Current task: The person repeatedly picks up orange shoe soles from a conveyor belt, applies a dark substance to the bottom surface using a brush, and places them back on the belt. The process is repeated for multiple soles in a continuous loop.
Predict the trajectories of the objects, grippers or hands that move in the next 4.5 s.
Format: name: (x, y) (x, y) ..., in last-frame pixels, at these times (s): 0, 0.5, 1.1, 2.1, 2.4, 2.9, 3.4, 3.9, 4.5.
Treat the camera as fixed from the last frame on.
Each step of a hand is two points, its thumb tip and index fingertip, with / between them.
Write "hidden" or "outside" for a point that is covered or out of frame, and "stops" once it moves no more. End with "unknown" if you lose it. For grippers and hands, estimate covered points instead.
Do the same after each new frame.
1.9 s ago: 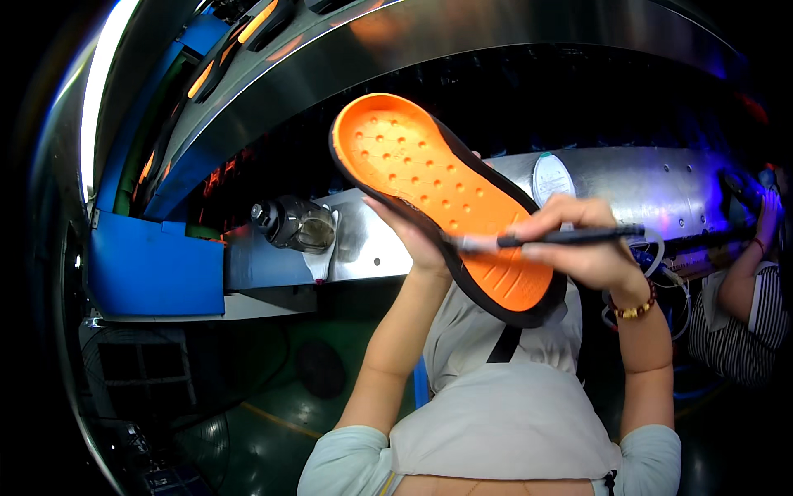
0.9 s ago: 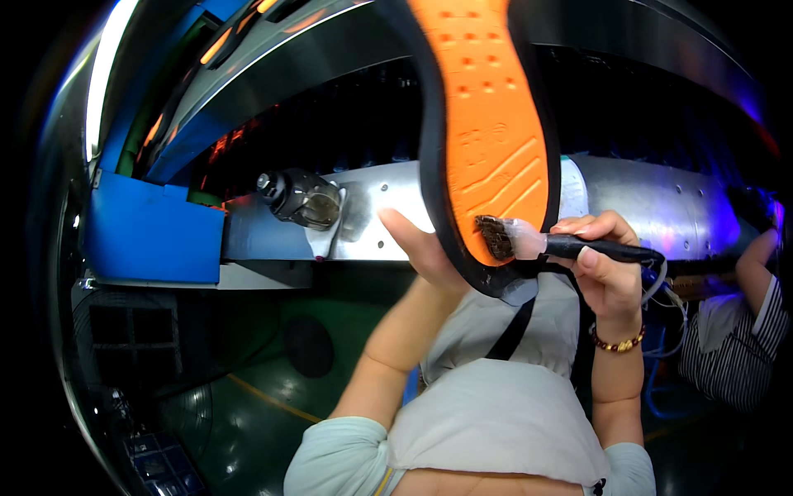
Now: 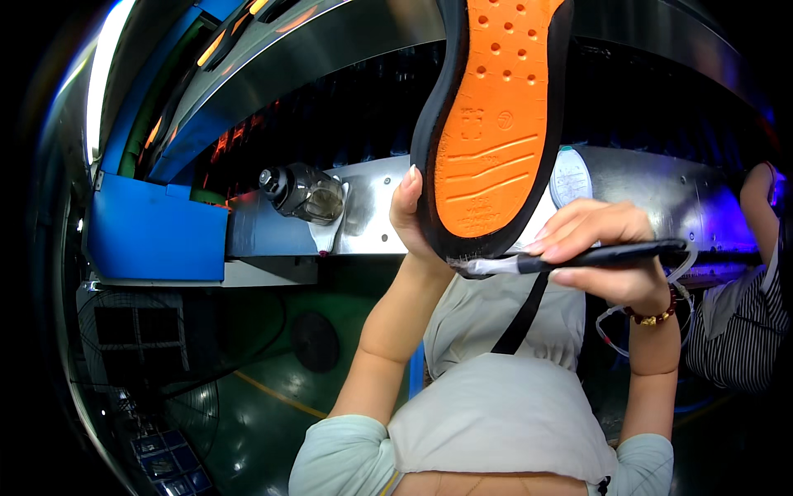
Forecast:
orange and black shoe sole: (498, 102) (530, 112) (540, 235) (505, 226) (503, 216) (508, 206) (454, 177) (441, 160) (546, 163)
black-handled glue brush with tube: (564, 258) (560, 266) (598, 284) (566, 199) (534, 234) (551, 214) (575, 238) (584, 287) (565, 267)
left hand: (405, 173)/(453, 136) (416, 156)/(469, 130) (486, 199)/(512, 218) (441, 184)/(514, 181) (439, 182)/(501, 168) (424, 178)/(496, 152) (365, 171)/(439, 123) (344, 155)/(424, 102) (448, 192)/(502, 185)
right hand: (561, 267)/(559, 251) (551, 295)/(546, 275) (578, 291)/(568, 283) (556, 204)/(552, 189) (518, 225)/(515, 209) (538, 225)/(528, 207) (558, 267)/(553, 249) (579, 297)/(576, 279) (563, 300)/(557, 284)

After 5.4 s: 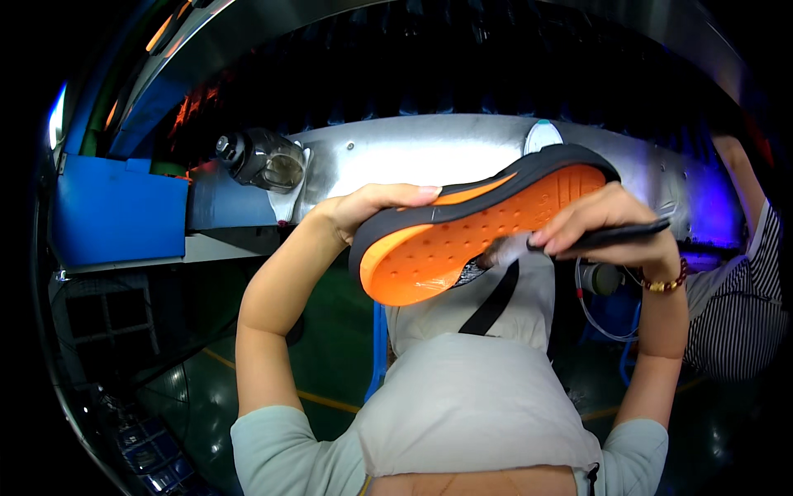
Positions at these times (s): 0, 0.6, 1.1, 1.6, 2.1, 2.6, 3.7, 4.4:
orange and black shoe sole: (483, 226) (483, 210) (469, 174) outside outside outside outside hidden
black-handled glue brush with tube: (570, 241) (580, 230) (562, 241) (620, 218) (589, 219) (587, 207) (560, 159) (566, 152)
left hand: (434, 189)/(447, 218) (414, 176)/(449, 194) (408, 168)/(446, 167) unknown
right hand: (566, 266)/(554, 257) (571, 257)/(563, 228) (574, 241)/(573, 223) (620, 219)/(622, 208) (581, 222)/(584, 210) (588, 213)/(589, 200) (559, 160)/(557, 146) (542, 168)/(536, 155)

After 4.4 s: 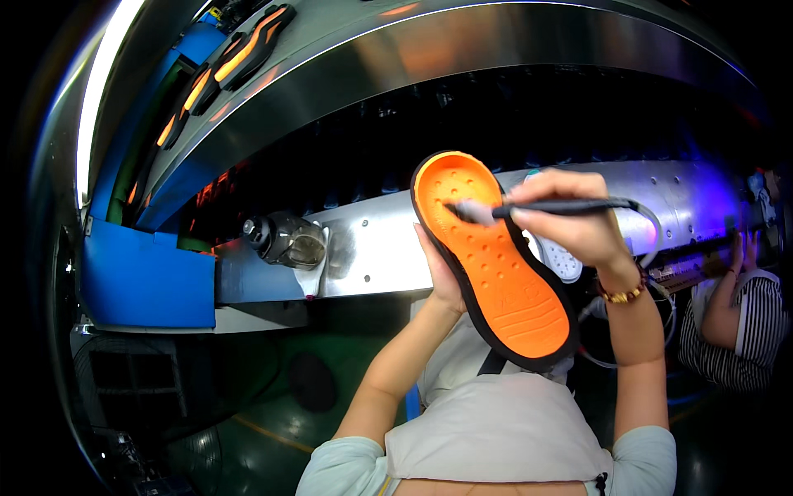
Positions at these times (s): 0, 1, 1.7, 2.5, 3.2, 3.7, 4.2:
orange and black shoe sole: (491, 260) (428, 209) (414, 193) (447, 158) (479, 158) (515, 222) (497, 265)
black-handled glue brush with tube: (535, 208) (545, 270) (563, 296) (527, 309) (524, 304) (539, 280) (569, 280)
left hand: (411, 225)/(471, 199) (334, 210)/(390, 158) (313, 179)/(372, 133) (367, 222)/(412, 181) (372, 225)/(424, 182) (455, 200)/(493, 205) (448, 229)/(479, 245)
right hand: (518, 226)/(511, 216) (533, 294)/(525, 280) (556, 314)/(546, 298) (526, 316)/(524, 297) (521, 319)/(512, 304) (535, 310)/(524, 295) (553, 298)/(542, 290)

